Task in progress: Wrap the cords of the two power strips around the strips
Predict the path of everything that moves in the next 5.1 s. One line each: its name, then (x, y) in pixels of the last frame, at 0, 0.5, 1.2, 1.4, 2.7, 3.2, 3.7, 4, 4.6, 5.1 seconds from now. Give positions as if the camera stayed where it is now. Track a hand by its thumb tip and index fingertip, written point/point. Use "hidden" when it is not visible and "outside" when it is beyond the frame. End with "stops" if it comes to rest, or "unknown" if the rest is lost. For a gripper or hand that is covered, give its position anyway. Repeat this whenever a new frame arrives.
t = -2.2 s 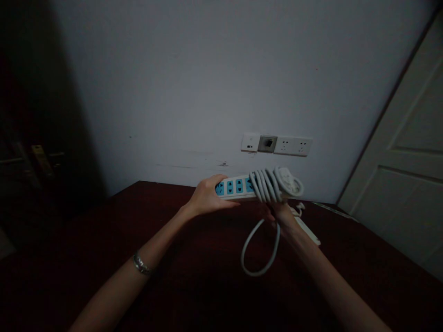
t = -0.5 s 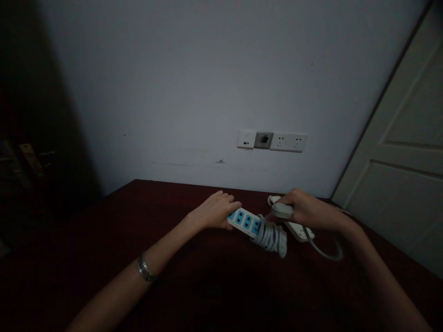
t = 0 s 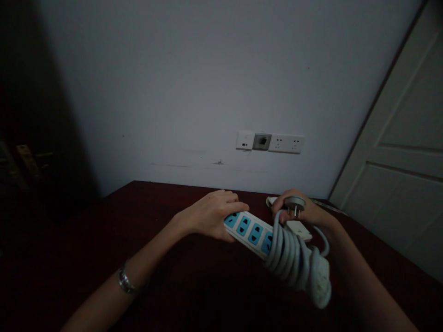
white power strip with blue sockets: (270, 244) (252, 186) (234, 192) (236, 198) (260, 219) (224, 178) (236, 192) (241, 195) (241, 202) (234, 212)
left hand: (238, 235)/(248, 214) (239, 210)/(232, 190) (225, 206)/(217, 194) (224, 211)/(220, 197) (235, 236)/(239, 208) (221, 188)/(220, 196) (232, 211)/(219, 199) (233, 211)/(224, 197) (242, 214)/(230, 205) (238, 215)/(246, 218)
right hand: (275, 220)/(276, 218) (254, 193)/(259, 198) (250, 219)/(247, 218) (251, 218)/(249, 219) (275, 177)/(279, 187) (251, 188)/(256, 192) (240, 200)/(243, 200) (243, 199)/(248, 196) (245, 199)/(250, 193) (241, 205)/(243, 194)

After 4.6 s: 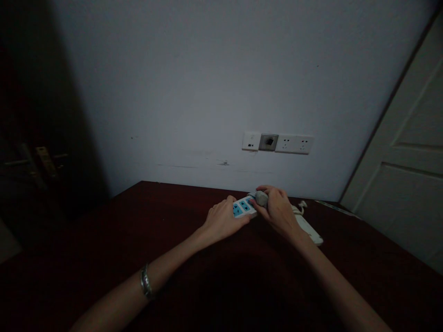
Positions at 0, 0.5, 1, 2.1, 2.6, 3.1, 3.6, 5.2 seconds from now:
white power strip with blue sockets: (249, 204) (242, 214) (239, 199) (235, 192) (237, 192) (248, 204) (244, 199) (342, 208)
left hand: (251, 216)/(237, 206) (246, 217)/(254, 220) (243, 209)/(239, 199) (237, 203)/(230, 185) (244, 207)/(232, 187) (254, 213)/(250, 206) (249, 207)/(244, 199) (234, 210)/(234, 206)
right hand: (253, 200)/(258, 195) (249, 206)/(251, 196) (250, 198)/(254, 192) (242, 203)/(245, 195) (245, 199)/(247, 194) (246, 199)/(262, 185) (248, 199)/(263, 184) (330, 215)/(341, 213)

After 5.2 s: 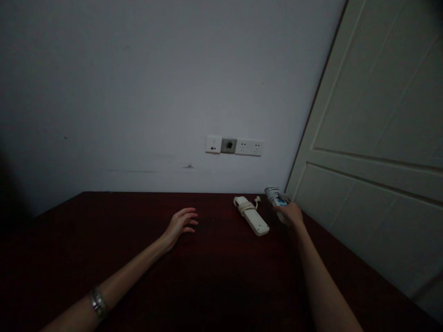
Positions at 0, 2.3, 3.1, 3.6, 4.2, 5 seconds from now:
cream power strip: (251, 215) (250, 214) (250, 204) (250, 198) (250, 201) (241, 196)
left hand: (194, 215)/(195, 211) (243, 201)/(237, 200) (248, 185)/(244, 188) (232, 178)/(230, 177) (245, 184)/(249, 190) unknown
right hand: (274, 207)/(282, 205) (251, 194)/(250, 191) (242, 200)/(249, 189) (251, 191)/(255, 191) (252, 186)/(253, 193) (250, 192)/(250, 197)

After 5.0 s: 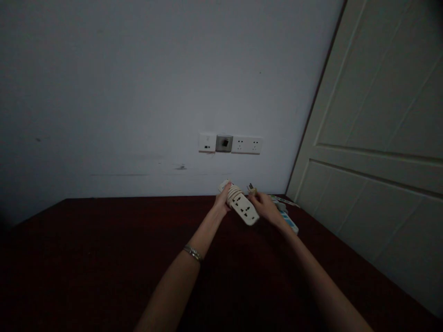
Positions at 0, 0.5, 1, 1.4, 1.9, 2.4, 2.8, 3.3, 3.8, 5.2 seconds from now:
cream power strip: (239, 203) (236, 204) (232, 203) (235, 203) (245, 192) (244, 189) (245, 188) (247, 188) stops
right hand: (249, 196)/(249, 201) (246, 203)/(244, 196) (239, 199)/(239, 206) (240, 202)/(240, 206) (252, 192)/(253, 193) (249, 190)/(252, 189) (248, 188)/(249, 178) (248, 187)/(253, 181) (252, 186)/(257, 180) unknown

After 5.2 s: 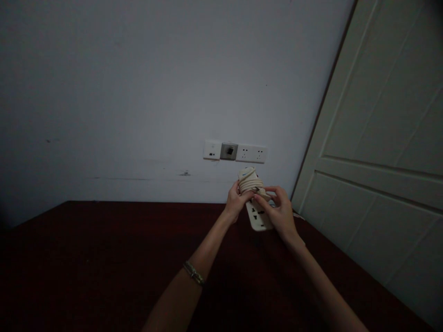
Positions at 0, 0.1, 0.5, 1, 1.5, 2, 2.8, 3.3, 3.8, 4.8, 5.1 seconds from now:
cream power strip: (254, 197) (255, 197) (253, 193) (253, 193) (254, 195) (257, 192) (259, 191) (261, 192) (261, 194) (255, 219) (253, 222)
left hand: (256, 193)/(249, 180) (258, 193)/(249, 178) (257, 192)/(244, 171) (256, 189)/(244, 171) (256, 186)/(241, 175) (255, 187)/(244, 170) (254, 186)/(258, 183) (253, 189)/(256, 183) (256, 191)/(261, 184) (252, 221)/(252, 216) (254, 227)/(249, 215)

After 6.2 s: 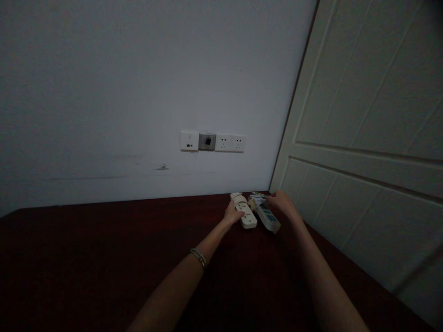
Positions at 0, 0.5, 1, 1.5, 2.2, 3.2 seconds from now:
cream power strip: (244, 210) (240, 209) (236, 209) (236, 209) (236, 209) (221, 213)
left hand: (244, 215)/(239, 201) (241, 214)/(233, 203) (185, 218)/(183, 208) (144, 240)/(147, 228) (147, 254)/(150, 242) (144, 256)/(148, 244)
right hand: (268, 200)/(267, 205) (269, 197)/(269, 201) (217, 220)/(216, 215) (185, 248)/(192, 235) (194, 252)/(195, 241) (222, 218)/(234, 213)

